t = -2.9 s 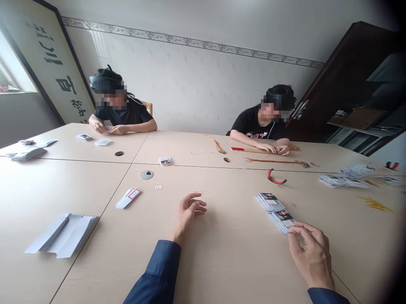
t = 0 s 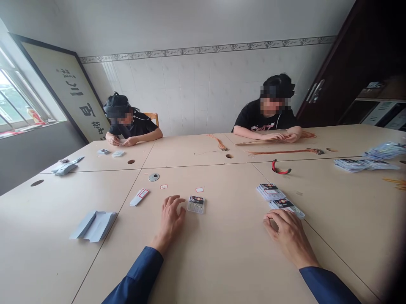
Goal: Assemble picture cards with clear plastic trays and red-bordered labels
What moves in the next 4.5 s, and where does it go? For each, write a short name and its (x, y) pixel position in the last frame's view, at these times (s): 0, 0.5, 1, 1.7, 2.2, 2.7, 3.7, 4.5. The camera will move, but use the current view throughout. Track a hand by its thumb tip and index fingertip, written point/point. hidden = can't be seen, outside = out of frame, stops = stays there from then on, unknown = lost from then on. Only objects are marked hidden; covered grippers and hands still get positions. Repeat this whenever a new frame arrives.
clear plastic tray with picture card: (196, 204) (198, 207) (199, 192) (198, 193) (199, 193) stops
left hand: (181, 208)/(186, 200) (195, 213)/(191, 196) (201, 196)/(192, 184) (195, 192)/(191, 184) (196, 194)/(192, 184) (199, 194)/(193, 184) (202, 195)/(196, 185) (201, 196)/(196, 186)
right hand: (266, 218)/(266, 220) (250, 217)/(248, 215) (206, 189)/(203, 187) (206, 191)/(204, 187) (206, 191)/(204, 188) (203, 195)/(204, 189) (202, 197)/(204, 191) (203, 197)/(204, 193)

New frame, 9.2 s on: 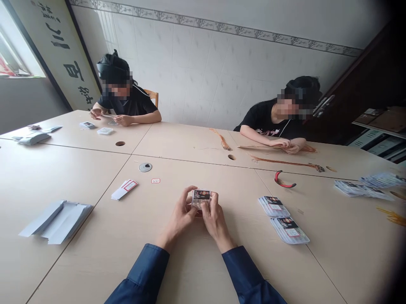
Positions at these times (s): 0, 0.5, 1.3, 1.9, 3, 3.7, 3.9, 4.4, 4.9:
left hand: (200, 204)/(197, 189) (199, 205)/(197, 189) (199, 205)/(197, 189) (198, 205)/(196, 189) (195, 201)/(191, 185) (194, 206)/(197, 188) (195, 206)/(199, 192) (206, 204)/(204, 208) (210, 208)/(207, 216)
right hand: (203, 202)/(205, 200) (202, 201)/(205, 200) (202, 202)/(205, 199) (201, 203)/(204, 197) (205, 198)/(206, 194) (212, 198)/(208, 198) (209, 200)/(206, 200) (207, 204)/(204, 202) (208, 207)/(206, 213)

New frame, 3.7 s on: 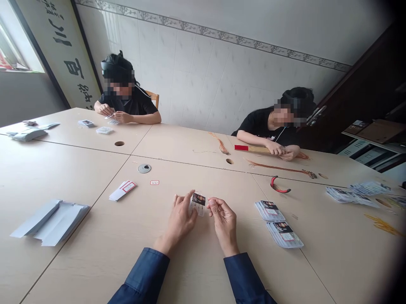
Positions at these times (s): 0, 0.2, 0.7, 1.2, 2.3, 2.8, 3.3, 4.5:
left hand: (193, 209)/(196, 192) (194, 209)/(198, 196) (206, 208)/(203, 212) (210, 212)/(207, 220) outside outside outside outside
right hand: (212, 202)/(207, 202) (209, 204)/(205, 203) (206, 207)/(203, 206) (208, 211)/(206, 217) outside outside outside outside

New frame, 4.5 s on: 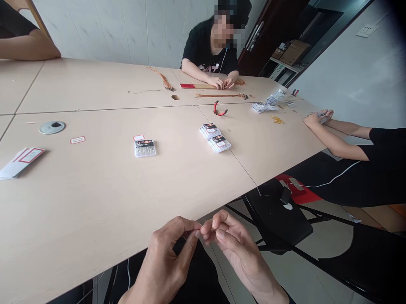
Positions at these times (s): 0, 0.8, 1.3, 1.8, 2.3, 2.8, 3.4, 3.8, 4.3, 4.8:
white strip with red-bordered label: (24, 161) (24, 161) (24, 161) (24, 161) (24, 161) (24, 161) (16, 163) (13, 164) (13, 161) outside
left hand: (198, 233)/(205, 237) (178, 214)/(179, 201) (190, 244)/(189, 191) (177, 199)/(174, 174) (130, 201)/(133, 168) (11, 162)/outside (12, 167)/(11, 166) (9, 165)/(1, 162) (12, 160)/(6, 168) (3, 129)/(12, 138)
right hand: (218, 232)/(214, 230) (203, 230)/(195, 213) (211, 199)/(198, 176) (243, 166)/(219, 152) (182, 160)/(191, 165) (148, 138)/(154, 146) (152, 132)/(153, 136) stops

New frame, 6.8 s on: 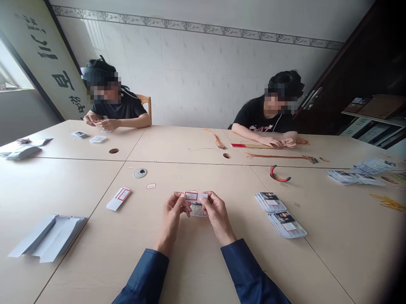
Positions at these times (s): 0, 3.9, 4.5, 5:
white strip with red-bordered label: (196, 196) (208, 191) (203, 196) (201, 195)
left hand: (185, 194)/(188, 201) (182, 188)/(184, 196) (191, 196)/(192, 203) (196, 201)/(195, 207)
right hand: (201, 195)/(199, 198) (205, 191)/(205, 204) (197, 197)/(195, 205) (196, 197)/(190, 195)

